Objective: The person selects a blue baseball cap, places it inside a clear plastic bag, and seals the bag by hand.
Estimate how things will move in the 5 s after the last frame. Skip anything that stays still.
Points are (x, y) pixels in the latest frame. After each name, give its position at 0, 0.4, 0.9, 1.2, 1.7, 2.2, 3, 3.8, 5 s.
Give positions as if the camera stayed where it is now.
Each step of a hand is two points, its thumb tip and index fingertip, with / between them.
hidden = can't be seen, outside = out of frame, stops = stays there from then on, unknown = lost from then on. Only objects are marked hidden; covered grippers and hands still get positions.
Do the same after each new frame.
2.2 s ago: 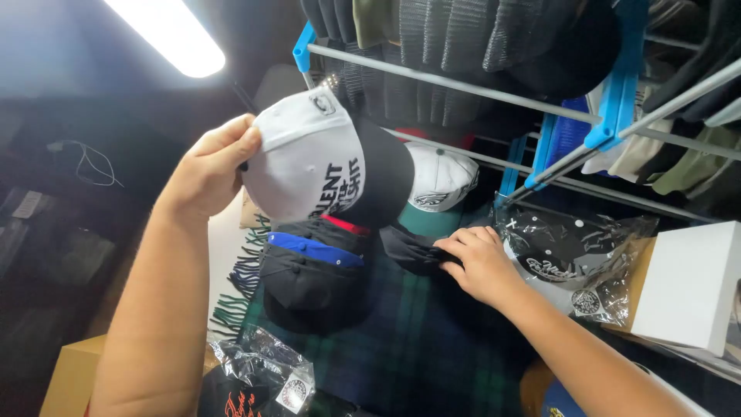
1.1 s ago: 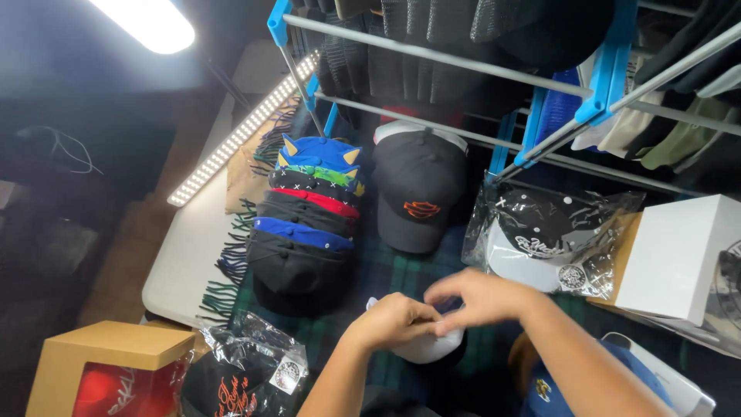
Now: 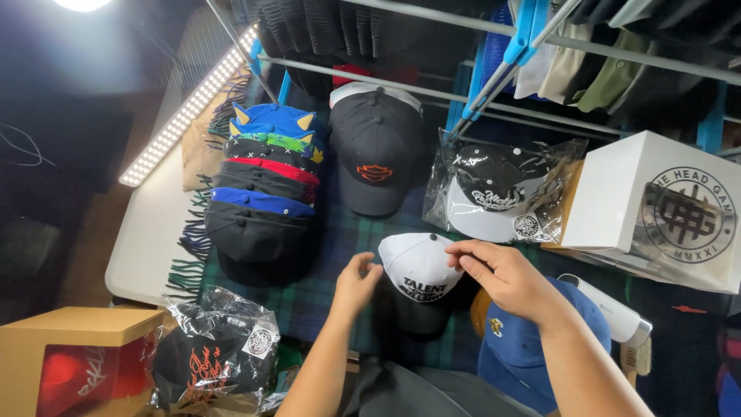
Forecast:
blue baseball cap: (533, 342) (533, 342) (559, 374) (605, 401) (574, 368) (550, 348) (547, 354) (547, 351) outside
left hand: (380, 268)/(371, 258) (394, 260)/(386, 245) (416, 297)/(419, 288) (534, 365)/(495, 321) (505, 374)/(486, 339) (467, 322)/(471, 330) (470, 345)/(476, 350) (478, 365)/(475, 366) (568, 352)/(580, 328)
right hand: (464, 256)/(446, 251) (432, 268)/(425, 245) (584, 329)/(576, 311) (604, 355)/(608, 318) (558, 374)/(553, 359) (561, 357)/(550, 347) (551, 372)/(538, 369) (549, 377)/(544, 377) (571, 336)/(568, 310)

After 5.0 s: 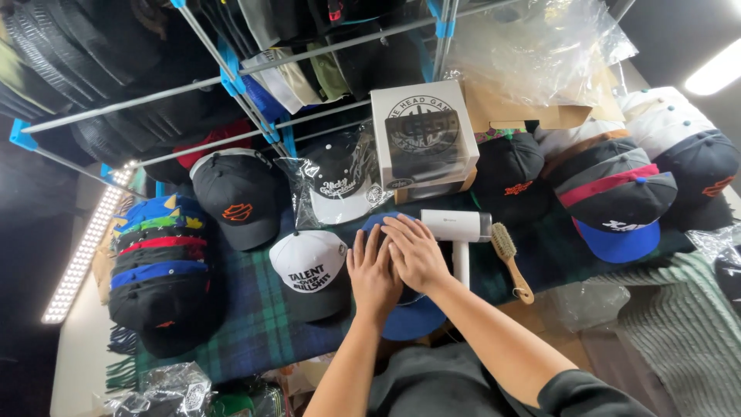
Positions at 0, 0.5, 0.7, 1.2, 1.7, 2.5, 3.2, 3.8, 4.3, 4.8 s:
left hand: (396, 256)/(393, 235) (395, 258)/(396, 237) (392, 258)/(393, 237) (392, 258)/(393, 238) (391, 260)/(392, 239) (391, 260)/(391, 240) (391, 260)/(391, 241) (390, 261)/(391, 240) (391, 260)/(391, 240) (365, 252)/(360, 234)
right hand: (391, 244)/(383, 228) (390, 247)/(387, 225) (392, 246)/(389, 225) (393, 247)/(388, 226) (393, 248)/(389, 226) (392, 248)/(389, 228) (392, 248)/(388, 227) (392, 248)/(388, 227) (392, 247)/(388, 227) (411, 233)/(403, 221)

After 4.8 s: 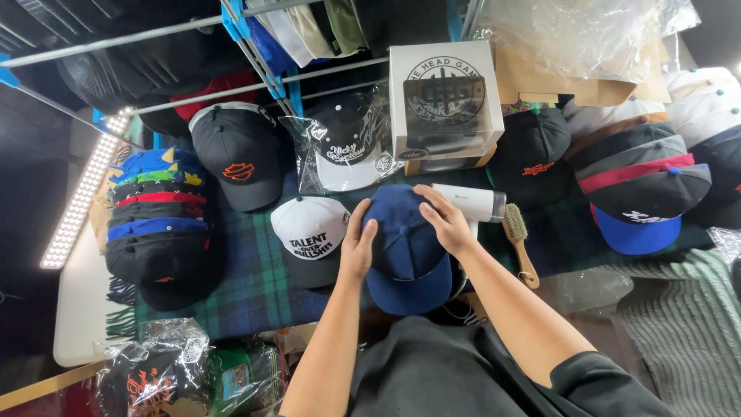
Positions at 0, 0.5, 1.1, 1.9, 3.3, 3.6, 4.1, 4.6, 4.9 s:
clear plastic bag with sticker: hidden hidden outside outside (602, 235) (670, 221) (585, 217) (306, 178) (265, 218)
left hand: (372, 219)/(367, 199) (363, 218)/(360, 201) (463, 123)/(467, 112) (640, 81)/(632, 81) (534, 265)/(545, 233) (530, 266)/(544, 242) (406, 272)/(381, 239) (234, 319)/(222, 305) (200, 326)/(205, 322)
right hand: (422, 203)/(414, 189) (441, 204)/(434, 201) (648, 150)/(632, 143) (637, 84)/(625, 72) (568, 228)/(547, 222) (625, 217)/(622, 186) outside/(737, 31) (519, 74)/(513, 68) (430, 77)/(431, 77)

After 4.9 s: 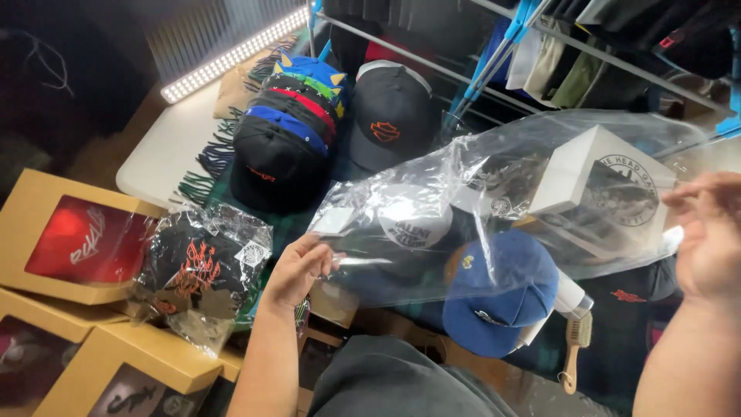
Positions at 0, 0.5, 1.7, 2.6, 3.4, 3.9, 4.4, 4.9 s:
clear plastic bag with sticker: (504, 208) (480, 143) (422, 170) (314, 238) (400, 207) (388, 193) (408, 213) (439, 239)
left hand: (323, 248)/(326, 247) (297, 191)/(287, 209) (327, 211)/(338, 196) (205, 236)/(196, 199) (319, 123)/(333, 102) (356, 222)/(336, 195) (342, 157)/(341, 149) (361, 149)/(363, 141)
right hand: (705, 188)/(702, 188) outside/(722, 188) (546, 238)/(547, 226) (410, 252)/(421, 245) (495, 279)/(493, 275) (440, 268)/(439, 267) (458, 290)/(454, 288) (510, 317)/(506, 310)

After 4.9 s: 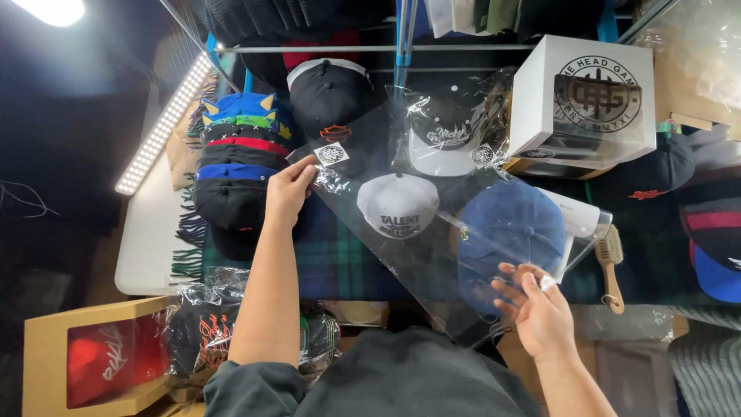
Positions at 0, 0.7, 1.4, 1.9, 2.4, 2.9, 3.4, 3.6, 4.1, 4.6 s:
blue baseball cap: (512, 244) (512, 244) (512, 244) (512, 244) (512, 244) (512, 244) (512, 244) (514, 241) (537, 244) (544, 265)
clear plastic bag with sticker: (428, 226) (408, 218) (323, 191) (321, 201) (328, 190) (311, 181) (337, 175) stops
left hand: (315, 169)/(315, 159) (279, 155)/(269, 135) (270, 227)/(253, 210) (401, 278)/(393, 250) (424, 287)/(417, 257) (379, 280)/(378, 261) (459, 240)/(454, 223) (464, 237)/(460, 219) (476, 231)/(470, 209) (457, 228)/(466, 225)
right hand: (529, 275)/(522, 270) (526, 271)/(525, 248) (423, 251)/(419, 240) (411, 255)/(406, 258) (420, 257)/(414, 257) (486, 291)/(472, 270) (564, 267)/(560, 227) (559, 258)/(555, 222) (573, 249)/(572, 208) (593, 268)/(590, 225)

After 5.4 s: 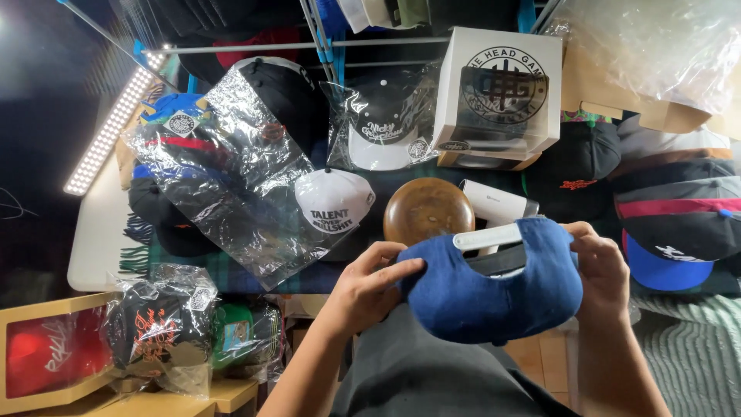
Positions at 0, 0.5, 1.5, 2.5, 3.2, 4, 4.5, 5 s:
blue baseball cap: (491, 281) (472, 256) (434, 270) (433, 266) (432, 255) (431, 276) (416, 263) (425, 237)
left hand: (398, 278)/(419, 263) (412, 269)/(408, 220) (389, 258)/(385, 238) (386, 245)/(396, 263) (424, 239)/(379, 228) (381, 245)/(394, 249) (348, 249)/(381, 250) (323, 278)/(323, 250)
right hand: (558, 266)/(574, 243) (534, 236)/(526, 232) (483, 248)/(479, 239) (477, 236)/(471, 240) (456, 237)/(478, 218) (479, 297)/(474, 280) (474, 241)/(453, 242) (457, 256)/(449, 241)

